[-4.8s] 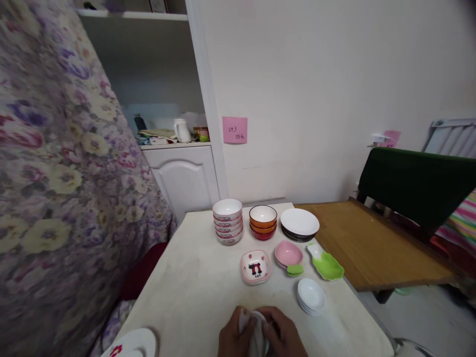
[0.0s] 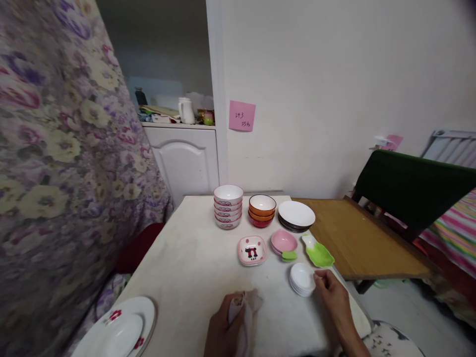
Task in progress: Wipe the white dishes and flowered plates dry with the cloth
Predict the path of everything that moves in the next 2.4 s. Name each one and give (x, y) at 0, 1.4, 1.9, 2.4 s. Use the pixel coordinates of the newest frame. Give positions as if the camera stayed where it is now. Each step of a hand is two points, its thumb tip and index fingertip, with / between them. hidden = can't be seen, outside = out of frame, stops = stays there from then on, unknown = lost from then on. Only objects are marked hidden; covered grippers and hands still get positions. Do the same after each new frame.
thin whitish cloth: (246, 313) hidden hidden (211, 325)
small white dish: (121, 335) (121, 335) (161, 311) (200, 287)
right hand: (315, 275)/(315, 277) (156, 330)/(153, 324) unknown

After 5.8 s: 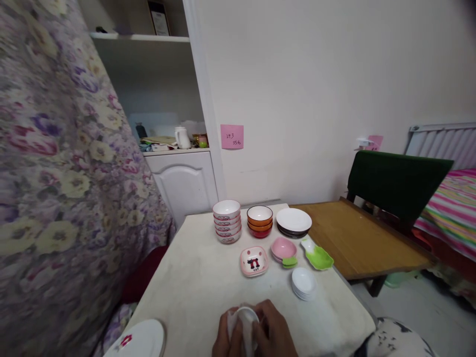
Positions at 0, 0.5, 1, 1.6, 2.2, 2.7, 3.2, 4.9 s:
thin whitish cloth: hidden (246, 334) (249, 334) (252, 334) (249, 328) (258, 335) (259, 329) hidden
small white dish: (248, 319) (251, 327) (256, 331) (256, 328) (258, 326) (264, 334) (270, 341) (306, 276)
right hand: (257, 322)/(253, 319) (257, 322)/(255, 324) (259, 325)/(254, 325) (262, 326)/(260, 328) (265, 321)/(264, 324) (266, 324)/(263, 327) (269, 324)/(262, 324) (316, 272)/(314, 274)

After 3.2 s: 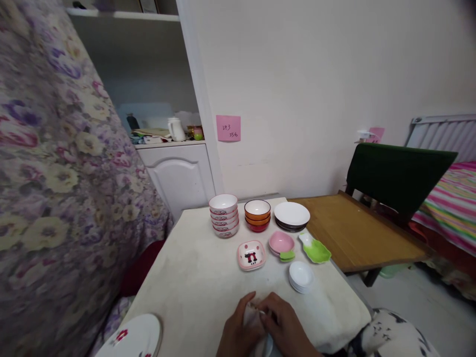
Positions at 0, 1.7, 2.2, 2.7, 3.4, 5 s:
small white dish: (266, 335) (302, 270) (301, 273) (301, 273) hidden hidden
white plate with red flowers: (132, 341) (132, 341) (132, 341) (132, 341) (132, 341) (181, 318)
right hand: (265, 318)/(258, 318) (313, 266)/(311, 268) (311, 266)/(309, 268) (314, 264)/(313, 267) (162, 340)/(168, 331) (204, 306)/(206, 291)

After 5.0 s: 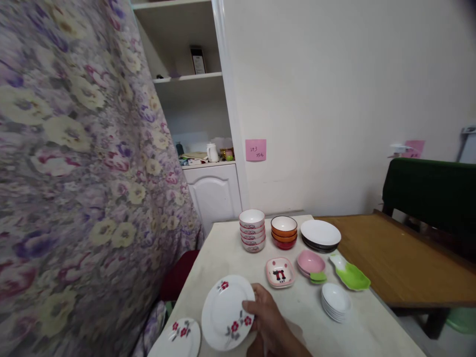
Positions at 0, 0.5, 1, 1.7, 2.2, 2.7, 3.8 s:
thin whitish cloth: hidden hidden (263, 302) (261, 301) (262, 305) (260, 334) (255, 327)
white plate with red flowers: (228, 312) (269, 328) (270, 326) (269, 329) (268, 329) (274, 335) (269, 329)
right hand: (246, 306)/(245, 294) (280, 333)/(274, 308) (287, 304)/(271, 310) (286, 300)/(272, 302) (284, 310)/(276, 308) (287, 308)/(274, 316) (281, 329)/(270, 317)

